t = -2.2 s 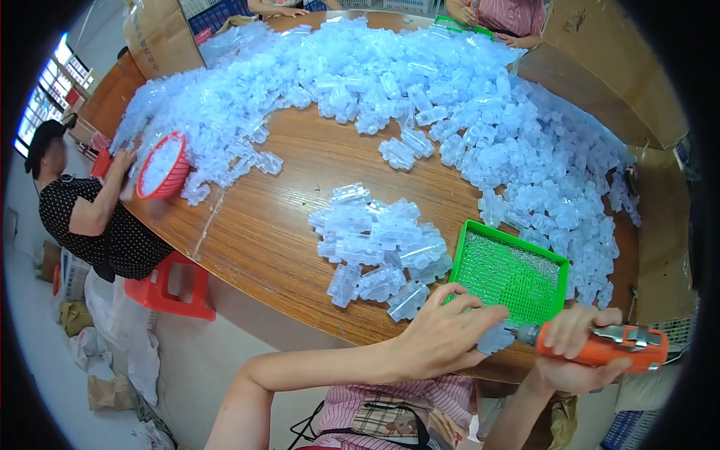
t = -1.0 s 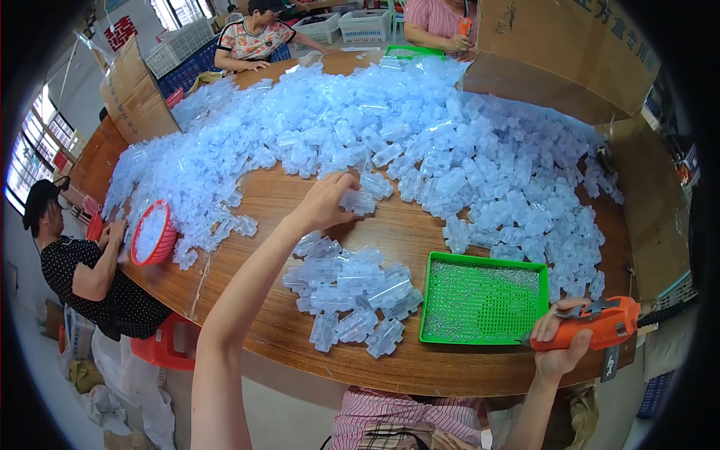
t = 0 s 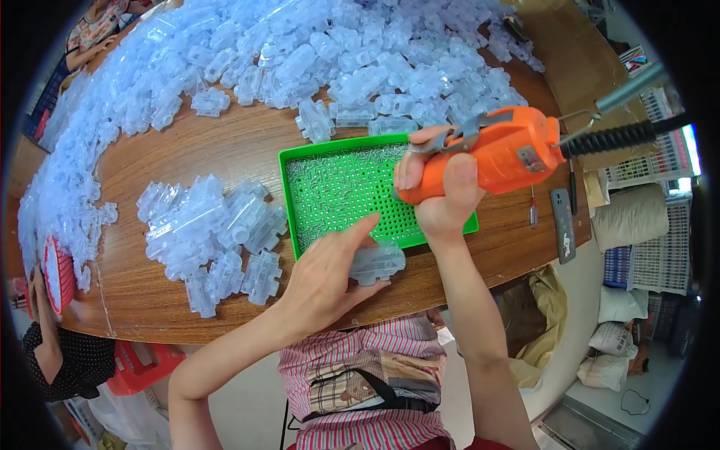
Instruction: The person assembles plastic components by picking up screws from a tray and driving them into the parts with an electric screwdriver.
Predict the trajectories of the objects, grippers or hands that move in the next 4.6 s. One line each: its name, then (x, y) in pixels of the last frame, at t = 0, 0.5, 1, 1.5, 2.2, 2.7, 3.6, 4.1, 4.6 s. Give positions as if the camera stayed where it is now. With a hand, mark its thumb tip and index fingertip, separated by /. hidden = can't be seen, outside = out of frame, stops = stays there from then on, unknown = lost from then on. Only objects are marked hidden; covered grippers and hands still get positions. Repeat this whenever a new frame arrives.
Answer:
orange electric screwdriver: (484, 157) (474, 153) (528, 297) (495, 315) (564, 245) (547, 231) (468, 164) (461, 168) (456, 171)
clear plastic part: (376, 262) (375, 265) (376, 266) (377, 262) (289, 229) (156, 202) stops
clear plastic part: (210, 102) (210, 102) (210, 102) (210, 102) (210, 102) (210, 102) (324, 301) (349, 304) (346, 303)
left hand: (377, 287)/(376, 219) (372, 288)/(369, 223) (372, 289)/(367, 221) (376, 284)/(370, 230) (290, 254)/(264, 203) (147, 193)/(151, 182) (331, 325)/(312, 287) (358, 326)/(341, 281) (342, 326)/(331, 286)
right hand: (450, 158)/(416, 138) (451, 156)/(407, 138) (569, 377)/(480, 247) (488, 400)/(414, 278) (625, 282)/(547, 196) (575, 258)/(510, 192) (443, 167)/(404, 141) (449, 174)/(392, 150) (441, 179)/(394, 146)

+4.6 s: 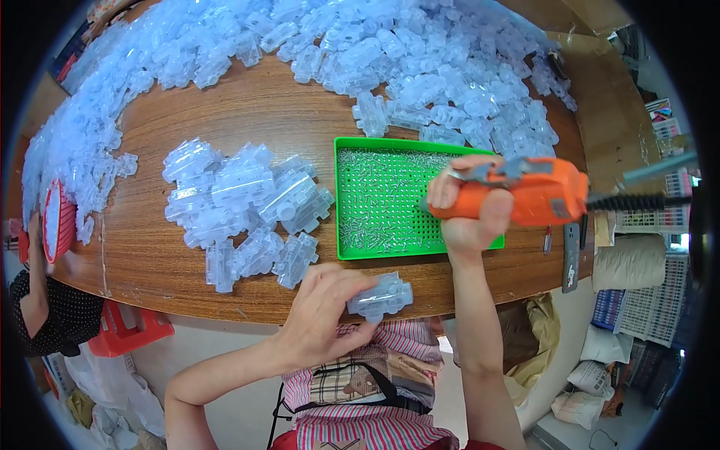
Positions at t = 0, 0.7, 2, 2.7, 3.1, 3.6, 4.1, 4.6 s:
orange electric screwdriver: (509, 192) (533, 326) (540, 158) (540, 158) (540, 158) (540, 158) (554, 156) (553, 190)
clear plastic part: (379, 297) (390, 268) (393, 263) (406, 294) (383, 279) (382, 277) (168, 183) hidden
left hand: (369, 319)/(373, 278) (381, 290)/(381, 236) (395, 317)/(387, 238) (417, 349)/(425, 290) (379, 317)/(418, 322) (373, 326)/(359, 265) (134, 187)/(136, 175) (221, 145)/(213, 141)
right hand: (505, 198)/(458, 157) (535, 406)/(478, 284) (492, 243)/(552, 197) (436, 350)/(452, 277) (443, 336)/(457, 247) (410, 321)/(418, 272) (541, 158)/(524, 123) (523, 181)/(515, 146)

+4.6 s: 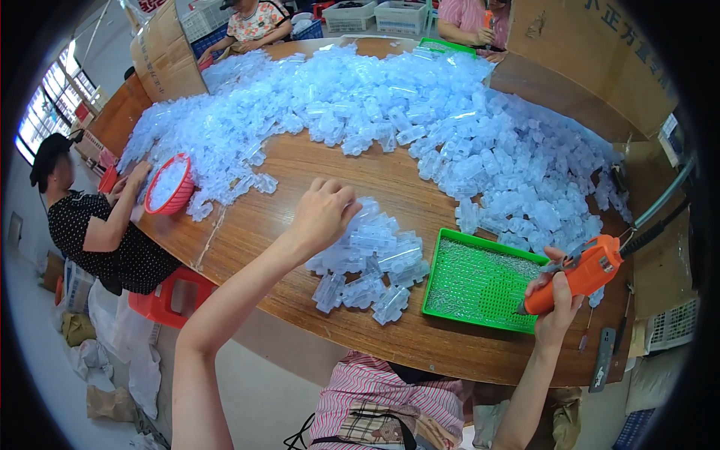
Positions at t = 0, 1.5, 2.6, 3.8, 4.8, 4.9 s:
orange electric screwdriver: (574, 277) (575, 280) (538, 265) (509, 326) (583, 325) (584, 327)
clear plastic part: hidden (440, 355) (463, 330) (458, 328) (332, 220) (332, 220)
left hand: (357, 206)/(351, 200) (429, 334)/(433, 346) (451, 348)/(466, 317) (457, 346)/(460, 310) (344, 236)/(341, 195) (347, 229)/(342, 189)
right hand: (557, 274)/(558, 249) (542, 271)/(545, 250) (532, 253)/(512, 250) (515, 362)/(506, 320) (593, 339)/(567, 305) (591, 339)/(565, 305)

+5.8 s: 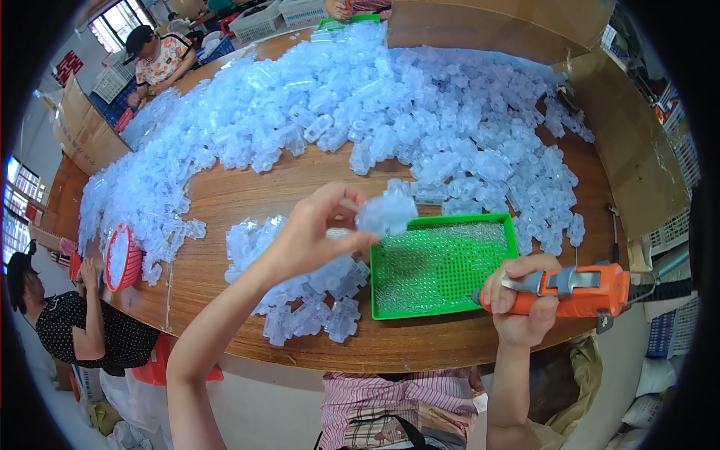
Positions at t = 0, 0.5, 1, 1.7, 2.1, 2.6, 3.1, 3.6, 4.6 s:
orange electric screwdriver: (557, 290) (515, 251) (499, 242) (513, 347) (474, 361) (457, 370) (573, 317) (549, 299) (497, 249)
clear plastic part: (386, 214) (403, 285) (416, 345) (415, 323) (415, 322) (417, 321) (240, 230) (238, 236) hidden
clear plastic part: (399, 189) (399, 189) (399, 189) (399, 189) (399, 189) (399, 189) (399, 189) (398, 198) (417, 321)
left hand: (367, 241)/(356, 210) (396, 365)/(396, 352) (410, 367)/(419, 325) (416, 343)/(405, 294) (420, 341)/(402, 294) (423, 341)/(412, 298) (250, 239)/(232, 214) (370, 199)/(377, 184) (409, 340)/(408, 284)
right hand: (550, 306)/(512, 268) (498, 255)/(465, 233) (473, 241)/(449, 229) (551, 410)/(501, 323) (474, 428)/(447, 337) (441, 414)/(427, 333) (600, 332)/(551, 280) (561, 310)/(516, 268) (483, 252)/(452, 238)

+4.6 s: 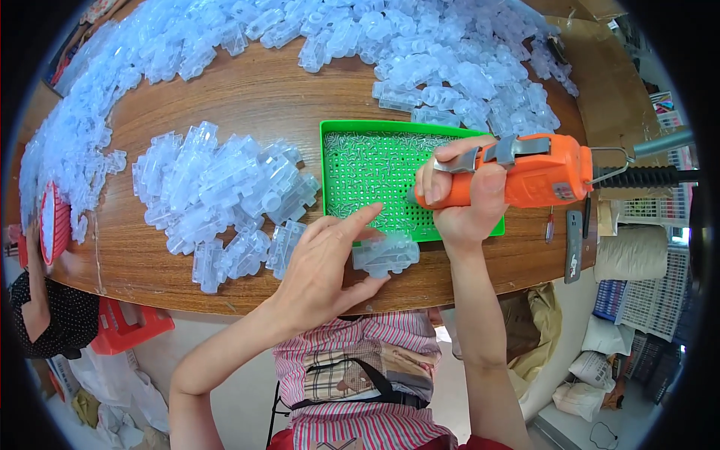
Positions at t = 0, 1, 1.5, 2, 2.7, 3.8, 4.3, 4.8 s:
orange electric screwdriver: (506, 173) (492, 333) (503, 316) (583, 244) (585, 232) (502, 156) (567, 255) (522, 322)
clear plastic part: (385, 254) (387, 255) (393, 253) (157, 168) (163, 149) stops
clear plastic part: hidden hidden hidden hidden (401, 61) (372, 287) (387, 253) (389, 253)
left hand: (374, 277)/(378, 207) (376, 275)/(374, 216) (381, 275)/(386, 225) (158, 193)/(144, 152) (411, 60)/(391, 36) (376, 315)/(358, 268) (365, 275)/(373, 209) (376, 282)/(373, 213)
right hand: (496, 173)/(441, 152) (497, 424)/(444, 296) (520, 369)/(454, 257) (605, 263)/(549, 188) (581, 247)/(519, 189) (492, 146)/(440, 135) (620, 321)/(552, 213) (468, 339)/(476, 279)

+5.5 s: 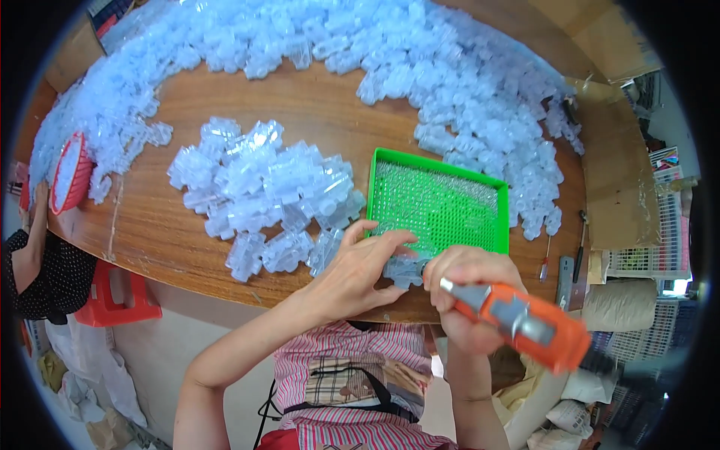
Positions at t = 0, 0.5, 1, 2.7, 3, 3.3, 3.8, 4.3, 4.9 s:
orange electric screwdriver: (512, 314) (555, 203) (558, 115) (558, 115) (558, 115) (558, 115) (558, 115) (573, 141) (536, 185)
clear plastic part: (405, 270) (399, 251) (401, 272) (217, 131) stops
clear plastic part: hidden hidden hidden hidden hidden hidden (470, 240) (370, 260) (410, 268)
left hand: (399, 288)/(413, 238) (411, 299)/(408, 228) (407, 315)/(420, 252) unknown
right hand: (469, 320)/(451, 268) (486, 221)/(523, 189) (415, 317)/(456, 246) (470, 136)/(470, 131) (427, 151)/(435, 128) (478, 132)/(481, 125) (494, 219)/(481, 219) (564, 149)/(567, 128) (501, 176)/(474, 146)

